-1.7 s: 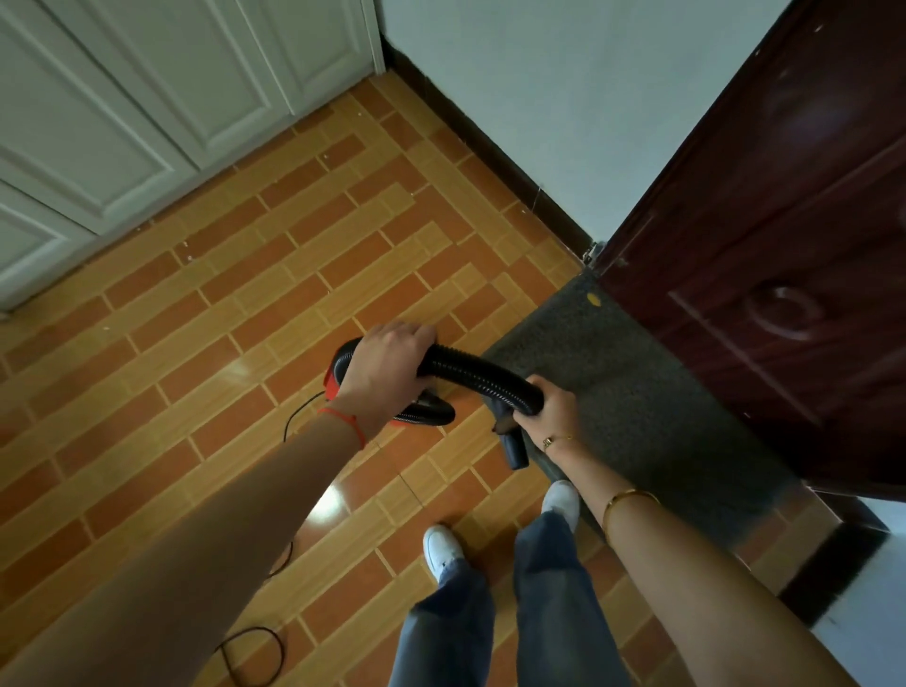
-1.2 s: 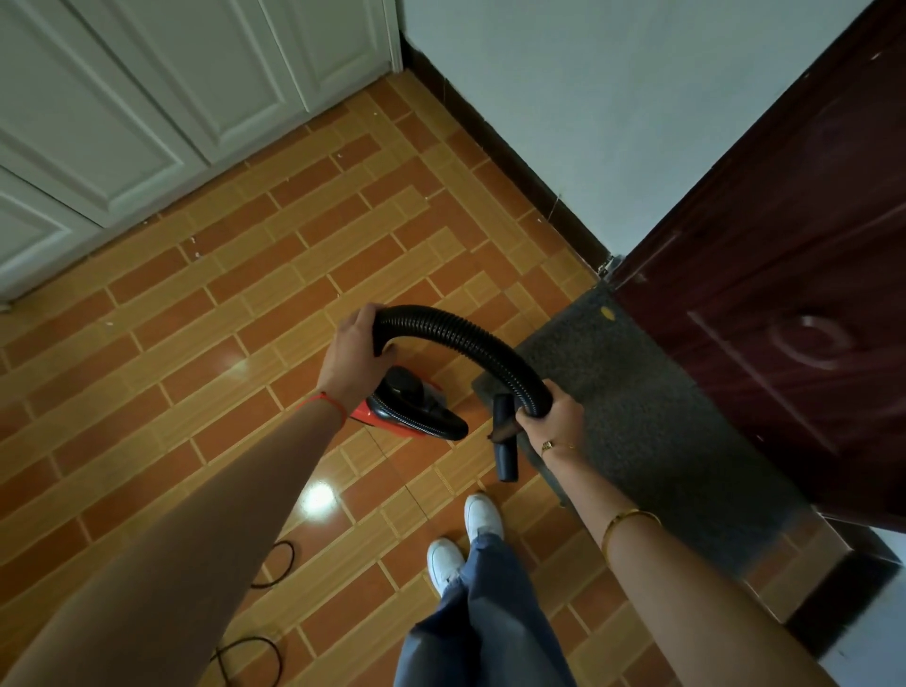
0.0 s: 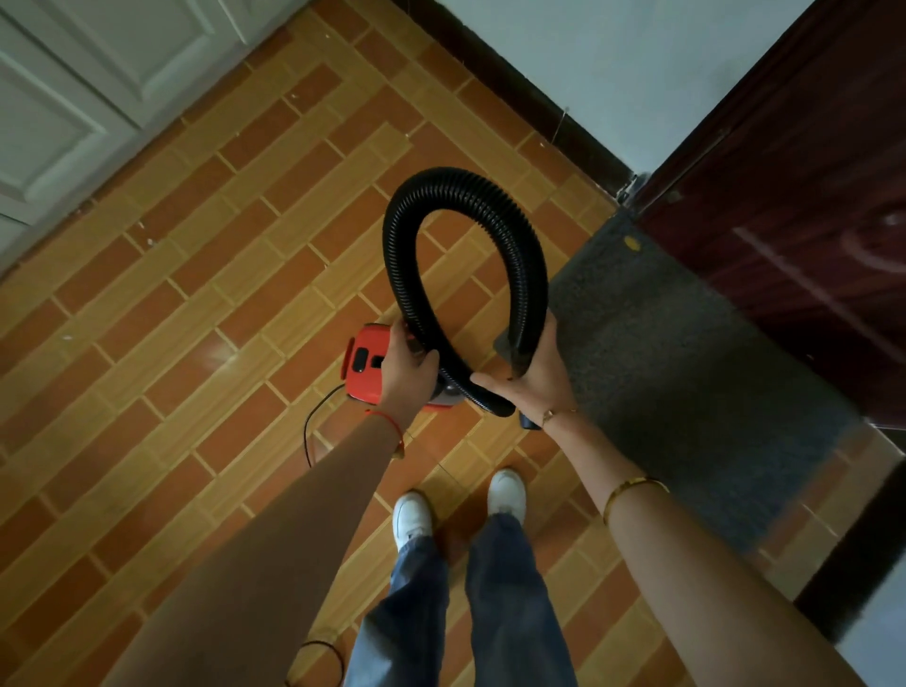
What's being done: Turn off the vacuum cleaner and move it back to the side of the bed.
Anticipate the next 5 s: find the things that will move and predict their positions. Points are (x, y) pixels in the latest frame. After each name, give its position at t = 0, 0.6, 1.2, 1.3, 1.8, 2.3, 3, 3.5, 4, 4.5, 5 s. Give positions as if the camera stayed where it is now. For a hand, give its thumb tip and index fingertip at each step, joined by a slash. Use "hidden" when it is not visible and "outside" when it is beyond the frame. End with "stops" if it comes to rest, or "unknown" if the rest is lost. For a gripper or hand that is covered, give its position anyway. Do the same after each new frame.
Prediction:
red and black vacuum cleaner: (385, 364) (385, 364) (385, 364) (385, 364) (385, 364) (385, 364) (385, 362) (390, 363) (355, 400) (181, 593) outside
black ribbed vacuum hose with wand: (456, 190) (417, 151) (368, 174) (364, 183) (354, 223) (352, 220) (364, 217) (366, 216) (244, 149) hidden hidden
left hand: (430, 350)/(407, 314) (419, 351)/(403, 306) (359, 404)/(360, 365) (357, 400)/(356, 364) (359, 394)/(358, 359) (356, 397)/(359, 356) (407, 370)/(408, 349) (406, 367)/(407, 356) (381, 395)/(377, 379) (268, 492)/(255, 462) (188, 682)/(171, 628)
right hand: (473, 373)/(536, 306) (454, 353)/(492, 307) (424, 335)/(449, 304) (421, 336)/(446, 305) (409, 339)/(426, 304) (406, 336)/(425, 302) (411, 337)/(433, 301) (414, 338)/(436, 304) (373, 340)/(398, 285) (138, 433)/(181, 239) unknown

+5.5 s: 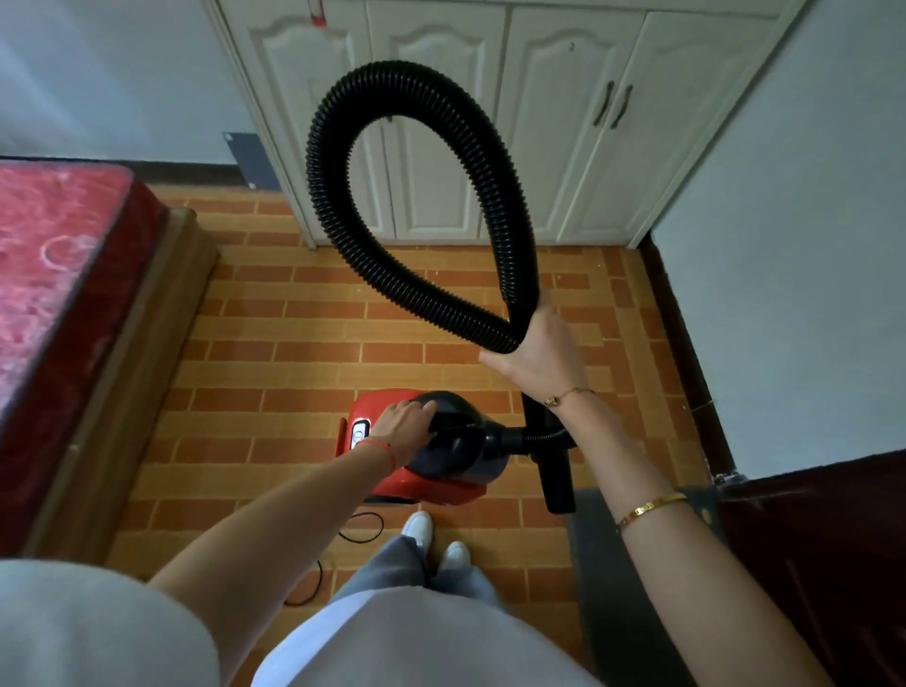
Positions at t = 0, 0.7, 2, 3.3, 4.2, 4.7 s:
red and black vacuum cleaner: (425, 446) (278, 404) (19, 463) (112, 492) (132, 492) (131, 489)
black ribbed vacuum hose with wand: (425, 95) (9, 56) outside outside outside outside
left hand: (433, 426)/(428, 412) (262, 375)/(255, 363) outside (67, 475)/(64, 475) (89, 477)/(82, 477) (84, 493)/(66, 485)
right hand: (480, 349)/(516, 298) (232, 280)/(246, 223) outside outside outside (14, 455)/outside

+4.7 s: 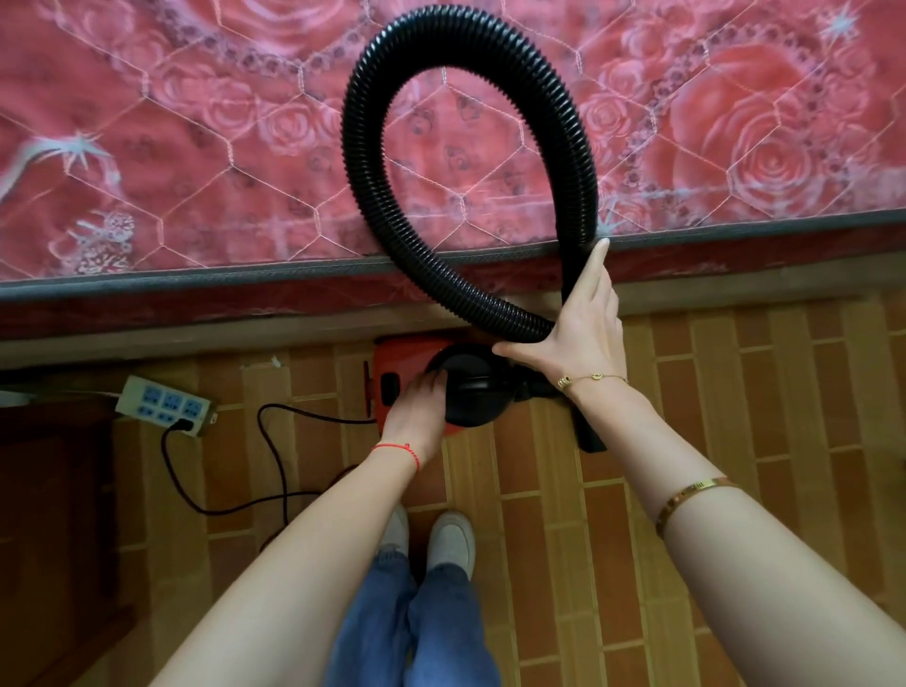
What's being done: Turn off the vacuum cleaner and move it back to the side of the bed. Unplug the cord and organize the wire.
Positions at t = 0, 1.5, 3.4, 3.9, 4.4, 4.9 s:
red and black vacuum cleaner: (442, 382) (424, 319) stops
black ribbed vacuum hose with wand: (474, 43) (206, 509) stops
black power cord: (279, 475) (279, 475) hidden (239, 516) (250, 512) (208, 496)
left hand: (430, 406)/(441, 361) (31, 533)/(7, 494) unknown
right hand: (491, 346)/(610, 239) (76, 470)/(99, 428) unknown

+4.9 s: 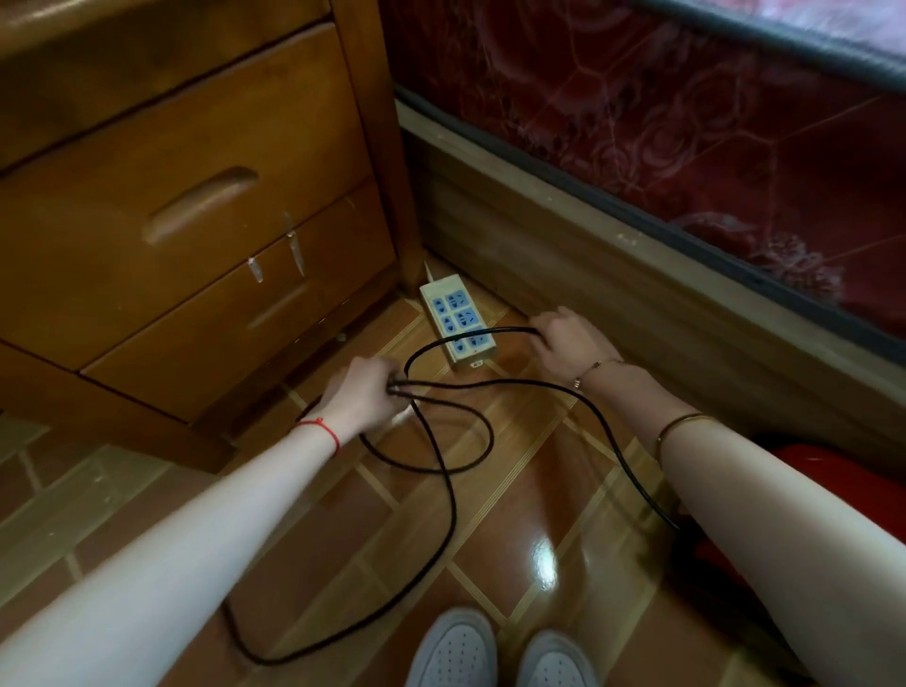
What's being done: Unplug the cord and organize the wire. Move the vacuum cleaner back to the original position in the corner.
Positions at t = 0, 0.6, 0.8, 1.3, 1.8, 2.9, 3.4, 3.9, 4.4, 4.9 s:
red and black vacuum cleaner: (835, 496) (835, 496) (835, 496) (835, 496) (835, 496) (835, 496) (835, 496) (835, 496) (795, 579) (784, 575)
black power cord: (432, 425) (538, 293) (569, 279) (629, 256) (668, 298) (730, 315) outside (905, 474) outside outside
left hand: (410, 396)/(404, 391) (506, 282)/(499, 272) (553, 282)/(546, 272) (571, 245)/(564, 247) (579, 240)/(615, 233) (725, 267)/(723, 271) outside outside outside outside
right hand: (529, 333)/(534, 344) (555, 314)/(571, 272) (549, 297)/(560, 279) (659, 232)/(680, 244) (677, 271)/(711, 250) (800, 264)/(786, 238) outside outside outside outside

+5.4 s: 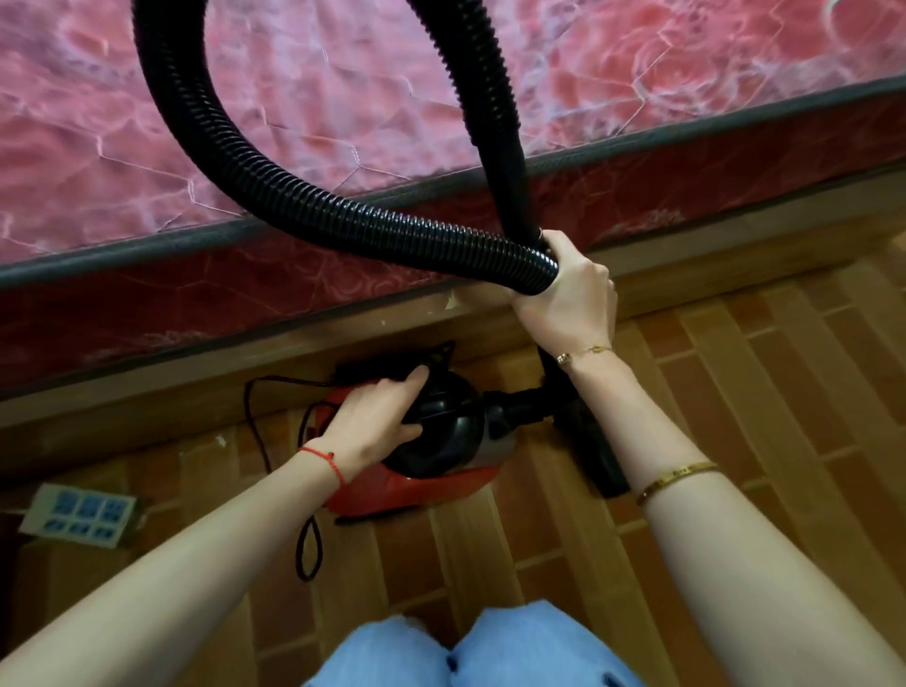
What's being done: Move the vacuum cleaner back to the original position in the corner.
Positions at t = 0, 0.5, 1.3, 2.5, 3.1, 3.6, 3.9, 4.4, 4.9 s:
red and black vacuum cleaner: (413, 442) (375, 569) hidden hidden outside outside outside outside outside
black ribbed vacuum hose with wand: (297, 205) hidden hidden hidden hidden hidden outside outside outside
black power cord: (297, 404) (47, 389) hidden hidden hidden outside outside outside outside
left hand: (419, 420)/(425, 354) (385, 551)/(417, 373) unknown
right hand: (510, 274)/(526, 233) outside unknown

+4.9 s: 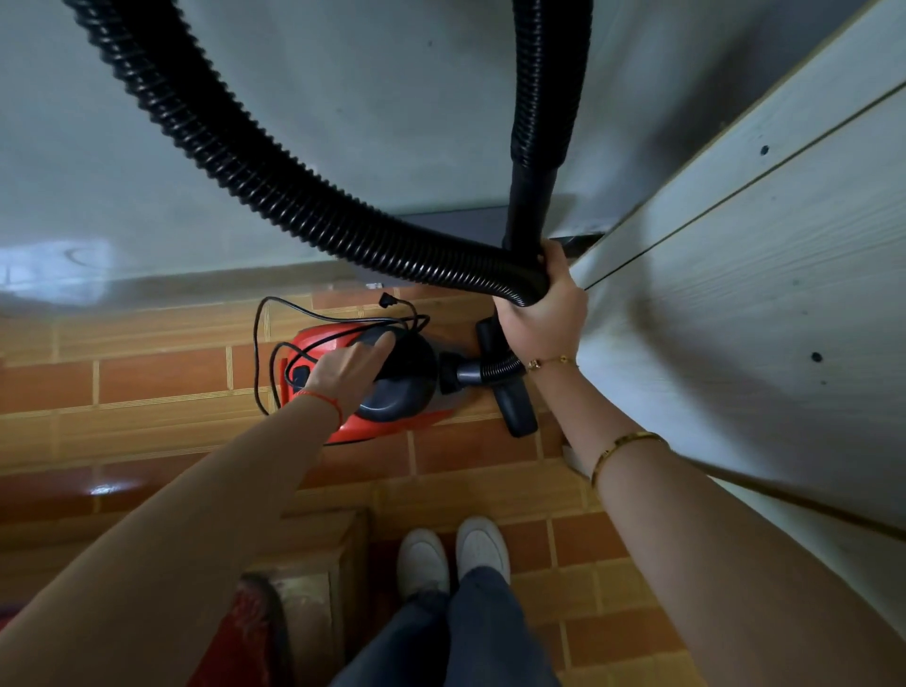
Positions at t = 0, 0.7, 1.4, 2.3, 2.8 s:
black ribbed vacuum hose with wand: (297, 201) (275, 246) (254, 234) outside outside
black power cord: (314, 333) (325, 337) (309, 351) (273, 360) (273, 360)
left hand: (363, 371)/(382, 335) (378, 381)/(386, 348) (402, 406)/(387, 332) (467, 364)/(453, 353) (395, 407)/(377, 356)
right hand: (499, 278)/(523, 243) (448, 320)/(502, 260) (450, 337)/(503, 262) (485, 287)/(517, 263) (496, 322)/(524, 275)

